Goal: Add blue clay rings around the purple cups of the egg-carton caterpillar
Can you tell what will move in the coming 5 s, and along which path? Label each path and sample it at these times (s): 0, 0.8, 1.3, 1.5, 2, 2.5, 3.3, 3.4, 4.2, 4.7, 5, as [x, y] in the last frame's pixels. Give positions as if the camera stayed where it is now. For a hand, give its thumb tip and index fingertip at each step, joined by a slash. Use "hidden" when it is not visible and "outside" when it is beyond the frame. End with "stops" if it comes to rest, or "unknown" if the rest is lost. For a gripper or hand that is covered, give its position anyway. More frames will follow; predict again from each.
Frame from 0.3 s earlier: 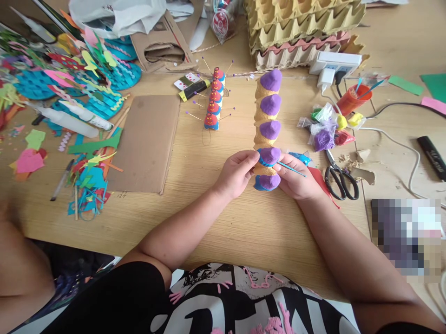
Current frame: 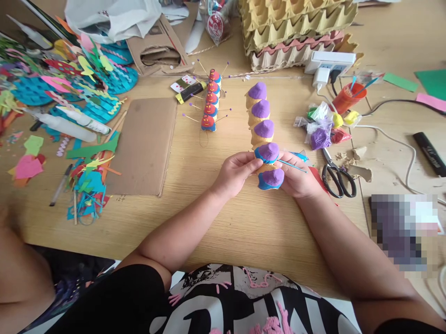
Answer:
yellow egg-carton strip with purple cups: [263, 134] [263, 132] [263, 132] [263, 132] [262, 133] [265, 131] [263, 132] [263, 132] [260, 134] [254, 136] [257, 138]
left hand: [264, 158]/[262, 162] [264, 158]/[262, 163] [261, 156]/[260, 162] [261, 156]/[260, 161] [259, 154]/[257, 162] [261, 152]/[261, 156] [256, 145]/[255, 159] [254, 145]/[254, 158] [248, 138]/[257, 153] [242, 137]/[249, 150] [247, 139]/[252, 151]
right hand: [275, 162]/[268, 158] [273, 163]/[267, 161] [273, 163]/[267, 160] [273, 163]/[267, 160] [271, 164]/[266, 162] [272, 161]/[268, 158] [271, 163]/[267, 160] [272, 163]/[268, 159] [268, 166]/[263, 164] [277, 160]/[277, 162] [269, 164]/[270, 164]

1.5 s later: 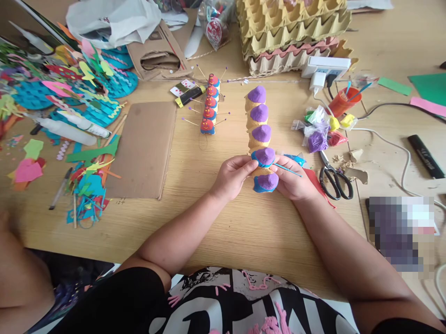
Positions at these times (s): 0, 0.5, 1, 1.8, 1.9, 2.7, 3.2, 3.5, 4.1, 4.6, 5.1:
yellow egg-carton strip with purple cups: [261, 136] [260, 137] [263, 135] [261, 136] [261, 136] [258, 137] [252, 140] [255, 141] [255, 144] [256, 148] [256, 151]
thin blue sculpting tool: [287, 170] [285, 170] [287, 168] [286, 170] [286, 170] [284, 171] [288, 171] [284, 173] [283, 166] [277, 174] [276, 173]
left hand: [259, 160]/[258, 164] [257, 157]/[255, 165] [258, 156]/[259, 159] [254, 149]/[253, 162] [252, 149]/[252, 161] [246, 142]/[255, 157] [240, 141]/[247, 153] [245, 143]/[250, 155] [249, 142]/[250, 161] [252, 151]/[254, 163] [254, 152]/[255, 165]
right hand: [270, 166]/[265, 163] [269, 167]/[264, 165] [270, 165]/[266, 161] [269, 167]/[265, 163] [269, 166]/[266, 162] [266, 169]/[262, 167] [274, 163]/[275, 166] [267, 168]/[268, 168] [265, 167]/[267, 169] [255, 175]/[258, 174] [255, 175]/[261, 174]

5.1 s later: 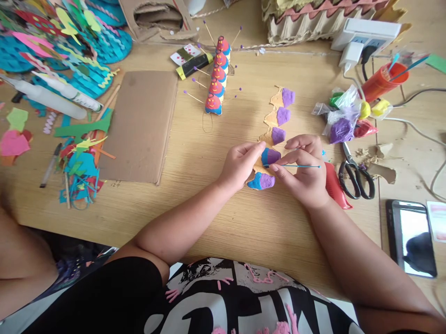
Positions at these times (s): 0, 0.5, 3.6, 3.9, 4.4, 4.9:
yellow egg-carton strip with purple cups: [272, 136] [273, 138] [276, 141] [278, 142] [278, 142] [273, 125]
thin blue sculpting tool: [293, 165] [293, 167] [295, 164] [296, 163] [297, 163] [303, 165]
left hand: [270, 137]/[268, 154] [269, 142]/[270, 157] [275, 143]/[258, 165] [277, 145]/[254, 167] [277, 146]/[254, 168] [259, 127]/[262, 143]
right hand: [268, 166]/[274, 165] [268, 166]/[274, 165] [270, 163]/[279, 165] [269, 162]/[280, 165] [271, 162]/[281, 165] [278, 161]/[283, 163]

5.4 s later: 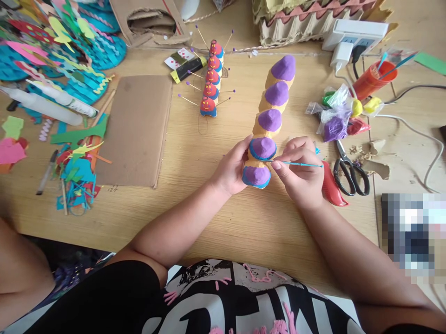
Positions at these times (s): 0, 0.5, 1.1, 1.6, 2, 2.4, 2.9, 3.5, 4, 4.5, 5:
left hand: [252, 132]/[262, 139] [257, 126]/[263, 143] [254, 123]/[262, 141] [252, 124]/[263, 141] [255, 123]/[264, 143] [257, 125]/[262, 145] [254, 137]/[265, 139] [257, 141]/[264, 146] stops

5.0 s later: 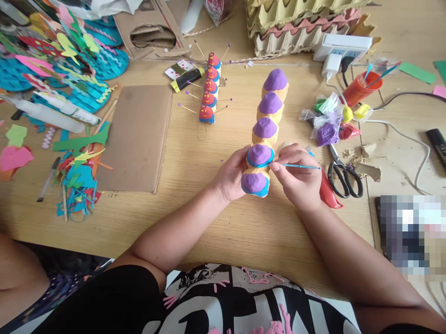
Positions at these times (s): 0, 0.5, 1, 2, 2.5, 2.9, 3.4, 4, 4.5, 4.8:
yellow egg-carton strip with purple cups: [266, 131] [267, 133] [268, 133] [266, 132] [264, 131] [264, 131] [261, 136] [261, 137] stops
thin blue sculpting tool: [293, 165] [296, 165] [297, 165] [293, 167] [293, 168] [292, 168] [285, 173] [282, 175] stops
left hand: [253, 146]/[258, 152] [253, 147]/[262, 151] [253, 145]/[261, 150] [252, 136]/[259, 149] [251, 134]/[258, 148] [252, 139]/[257, 147] [254, 133]/[250, 159] [256, 134]/[253, 157] [255, 137]/[255, 156] [255, 139]/[254, 157]
right hand: [268, 167]/[274, 169] [270, 165]/[277, 168] [272, 167]/[279, 169] [267, 166]/[275, 170] [267, 167]/[275, 170] [265, 168]/[276, 171] [257, 174]/[267, 174] stops

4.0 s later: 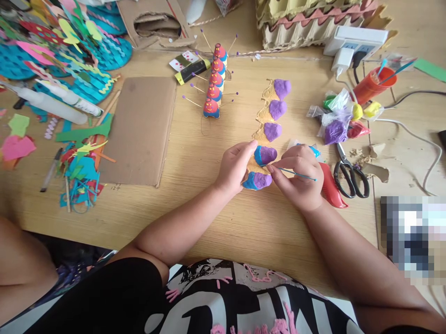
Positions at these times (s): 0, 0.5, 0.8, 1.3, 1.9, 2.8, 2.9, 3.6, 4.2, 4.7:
yellow egg-carton strip with purple cups: [268, 133] [268, 136] [268, 136] [268, 138] stops
left hand: [264, 129]/[259, 153] [262, 133]/[261, 153] [262, 135]/[260, 154] [263, 141]/[262, 155] [263, 143]/[262, 158] [265, 145]/[262, 162] [266, 146]/[262, 163] [268, 145]/[260, 166] [268, 144]/[261, 163] [267, 144]/[258, 166]

